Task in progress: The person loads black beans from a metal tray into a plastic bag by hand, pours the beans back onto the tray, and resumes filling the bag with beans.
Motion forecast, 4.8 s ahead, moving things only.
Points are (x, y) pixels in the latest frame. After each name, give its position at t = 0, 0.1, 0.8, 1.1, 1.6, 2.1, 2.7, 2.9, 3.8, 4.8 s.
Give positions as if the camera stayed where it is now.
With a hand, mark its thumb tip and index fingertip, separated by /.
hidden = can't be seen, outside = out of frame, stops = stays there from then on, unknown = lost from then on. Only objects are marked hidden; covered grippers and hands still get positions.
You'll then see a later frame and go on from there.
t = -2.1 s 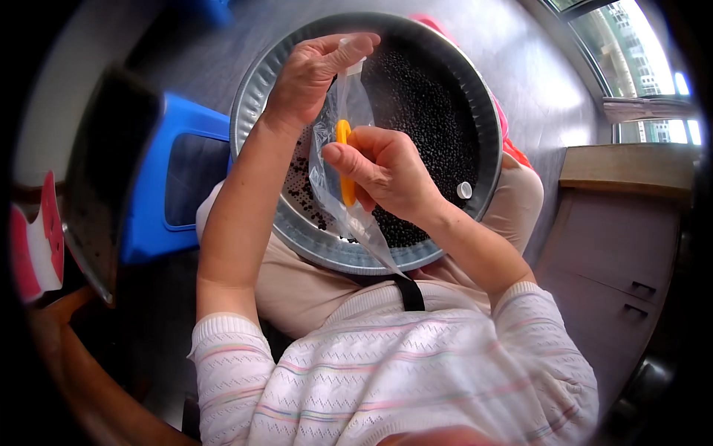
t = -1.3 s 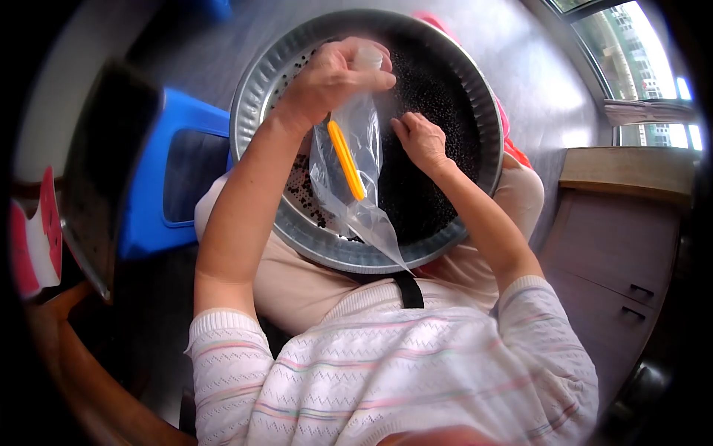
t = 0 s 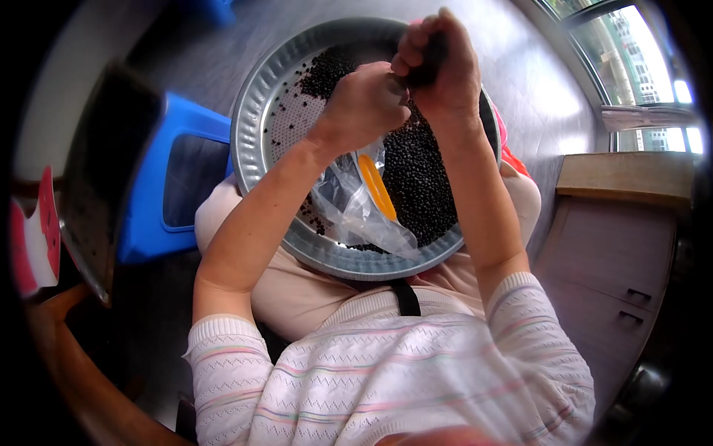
clear plastic spout bag with yellow handle: (356, 187) (356, 187) (348, 181) (354, 169) (351, 165) (355, 160) (360, 165) (359, 164) (349, 160) (349, 160)
handful of black beans: (428, 60) (430, 55) hidden hidden hidden hidden hidden hidden hidden (467, 128)
left hand: (405, 112)/(404, 93) (408, 110)/(404, 95) (398, 96)/(398, 88) (395, 89)/(401, 79) (375, 70)/(369, 58) (360, 115)/(365, 82) (370, 134)/(365, 129) (384, 124)/(373, 127) (351, 113)/(340, 117) (409, 92)/(418, 79)
right hand: (449, 13)/(429, 30) (451, 3)/(433, 22) (454, 51)/(442, 71) (391, 146)/(398, 141) (398, 154)/(401, 145) (372, 120)/(374, 98) (388, 105)/(394, 109) (389, 106)/(394, 106) (416, 115)/(413, 115) (469, 94)/(465, 111)

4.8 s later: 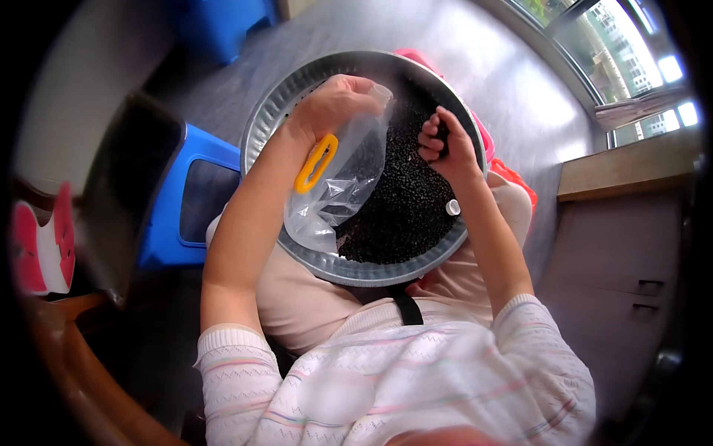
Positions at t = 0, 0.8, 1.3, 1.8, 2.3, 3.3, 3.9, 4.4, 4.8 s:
handful of black beans: (442, 138) (400, 75) (398, 75) hidden hidden (391, 77) (408, 91) (421, 104) (431, 114)
right hand: (441, 108)/(439, 123) (411, 32)/(400, 50) (409, 27)/(399, 43) (427, 77)/(416, 92) (390, 153)/(396, 168) (407, 33)/(392, 48) (431, 80)/(419, 97) (377, 188)/(386, 189) (431, 76)/(425, 97)

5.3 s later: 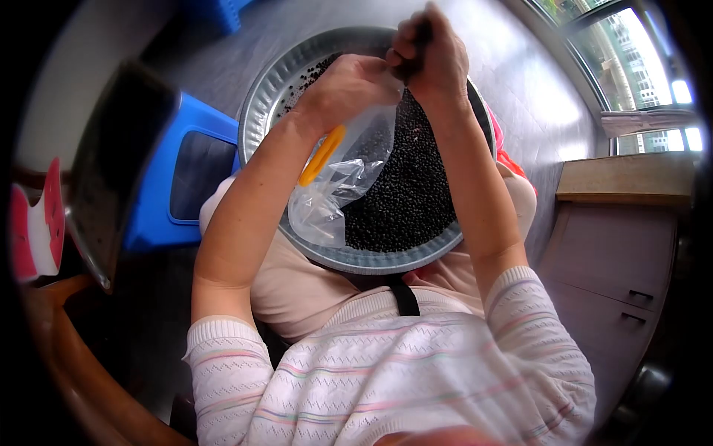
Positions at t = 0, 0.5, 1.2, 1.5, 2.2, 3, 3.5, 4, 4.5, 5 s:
handful of black beans: (414, 52) (415, 58) hidden hidden (425, 42) (418, 51) (429, 53) (439, 56) (449, 59) (418, 58)
right hand: (433, 6)/(418, 25) (438, 8)/(422, 26) (375, 207)/(379, 193) (384, 177)/(391, 190) (439, 9)/(424, 24) (438, 11)/(421, 24) (392, 189)/(393, 178) (385, 171)/(394, 170) (461, 26)/(445, 40) (441, 9)/(423, 22)

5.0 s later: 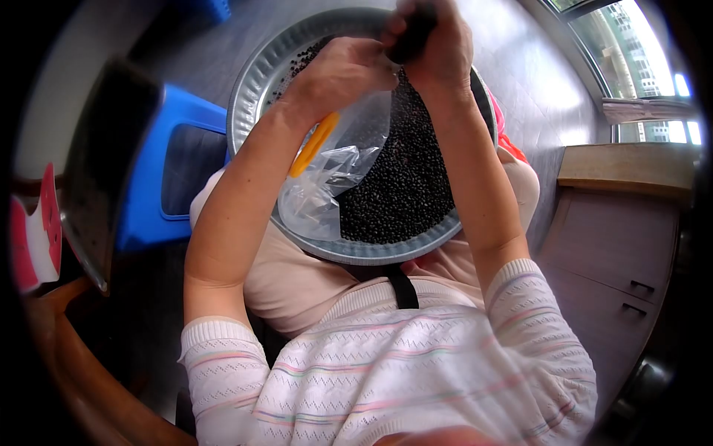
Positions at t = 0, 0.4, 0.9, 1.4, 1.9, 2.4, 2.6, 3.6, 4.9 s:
right hand: outside outside/(425, 3) (374, 182)/(378, 172) (396, 131)/(401, 153) outside outside/(420, 2) outside/(418, 4) (368, 196)/(379, 190) outside/(422, 6)

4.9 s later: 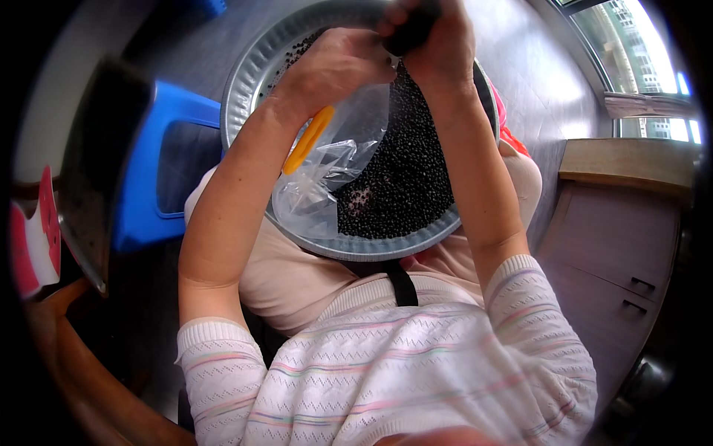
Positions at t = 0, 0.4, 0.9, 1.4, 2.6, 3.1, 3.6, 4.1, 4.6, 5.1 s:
handful of black beans: (410, 32) hidden hidden hidden (411, 32) (426, 54) (438, 75) (449, 93) (416, 26) (402, 36)
right hand: outside outside (412, 79)/(417, 74) (399, 111)/(400, 127) outside (428, 69)/(415, 82) (374, 171)/(383, 161) (450, 49)/(438, 71) outside outside

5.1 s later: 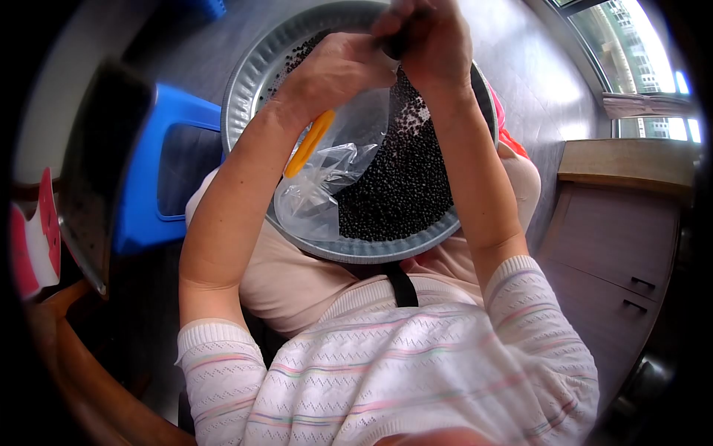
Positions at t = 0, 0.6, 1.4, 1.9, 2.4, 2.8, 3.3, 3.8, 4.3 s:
handful of black beans: (401, 39) (421, 66) (444, 100) (412, 29) (411, 32) hidden hidden hidden (421, 27)
right hand: outside (378, 160)/(378, 150) (443, 52)/(434, 82) outside outside outside/(428, 15) (368, 204)/(370, 189) (402, 131)/(405, 150) outside

